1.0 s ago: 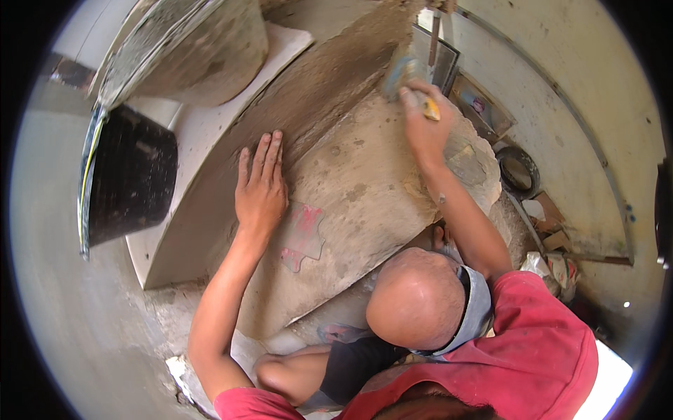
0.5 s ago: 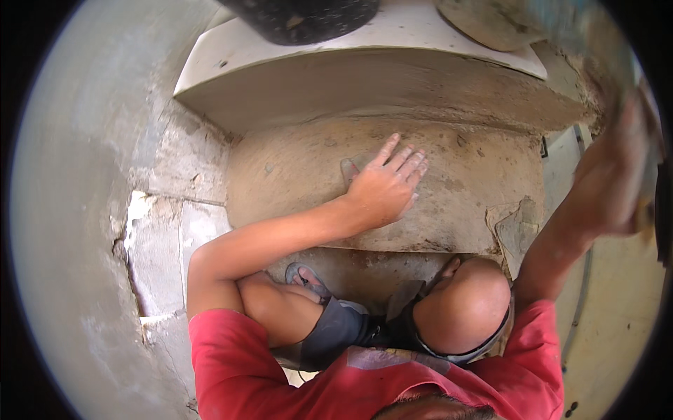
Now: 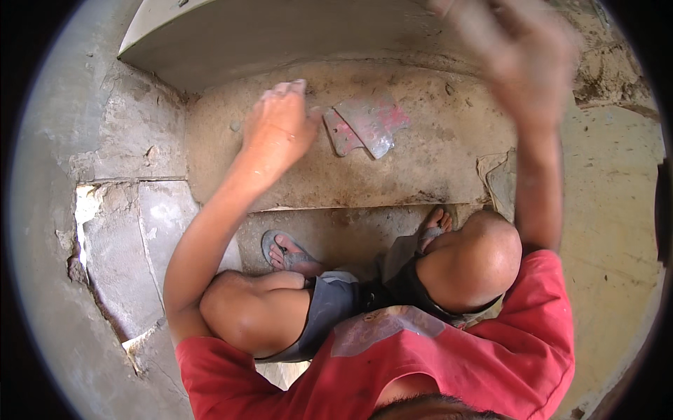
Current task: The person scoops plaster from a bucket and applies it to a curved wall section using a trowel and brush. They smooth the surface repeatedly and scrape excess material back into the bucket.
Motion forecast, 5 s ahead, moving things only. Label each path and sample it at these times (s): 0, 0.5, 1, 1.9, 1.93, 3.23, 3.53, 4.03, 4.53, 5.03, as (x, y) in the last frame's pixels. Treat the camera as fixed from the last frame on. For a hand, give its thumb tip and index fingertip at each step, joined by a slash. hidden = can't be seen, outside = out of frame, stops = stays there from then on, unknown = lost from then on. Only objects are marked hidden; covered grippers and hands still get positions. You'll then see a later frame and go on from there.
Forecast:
flat pink-stained plaster scraper: (373, 124) (369, 116) (408, 114) hidden outside outside outside outside outside outside
flat pink-stained plaster scraper: (342, 133) (340, 141) (354, 126) hidden hidden (578, 24) (586, 26) (587, 16) stops
left hand: (323, 113)/(305, 82) (336, 141)/(308, 106) (344, 133)/(341, 120) outside outside outside outside outside outside outside
right hand: (446, 18)/outside (381, 121)/(391, 113) (419, 120)/(427, 114) outside outside outside/(468, 1) outside/(462, 6) outside/(505, 2) (507, 12)/(507, 25) outside

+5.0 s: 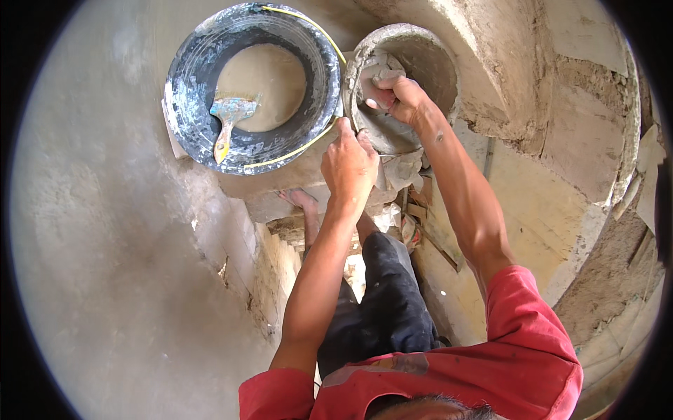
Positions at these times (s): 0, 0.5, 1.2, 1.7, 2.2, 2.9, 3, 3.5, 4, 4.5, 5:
flat pink-stained plaster scraper: (379, 86) (388, 75) (380, 102) (449, 146) (476, 205) (469, 175) (465, 172) (440, 178) (425, 169) (391, 145) (370, 143)
flat pink-stained plaster scraper: (375, 173) (374, 173) (373, 171) (371, 195) (417, 224) (449, 174) (449, 169) (435, 160) (358, 186) (347, 143) (348, 136)
left hand: (363, 135)/(345, 123) (356, 135)/(342, 127) (356, 133)/(339, 123) (339, 178)/(348, 180) (387, 200)/(393, 201) (433, 142)/(442, 145) (435, 138)/(442, 138) (413, 142)/(418, 137) (343, 173)/(349, 172) (333, 143)/(339, 137) (344, 144)/(345, 129)
right hand: (376, 83)/(370, 79) (396, 71)/(393, 65) (385, 96)/(376, 92) (465, 169)/(456, 134) (473, 226)/(489, 201) (457, 207)/(472, 186) (454, 201)/(470, 178) (441, 195)/(451, 169) (434, 186)/(433, 169) (403, 151)/(399, 142) (379, 146)/(376, 143)

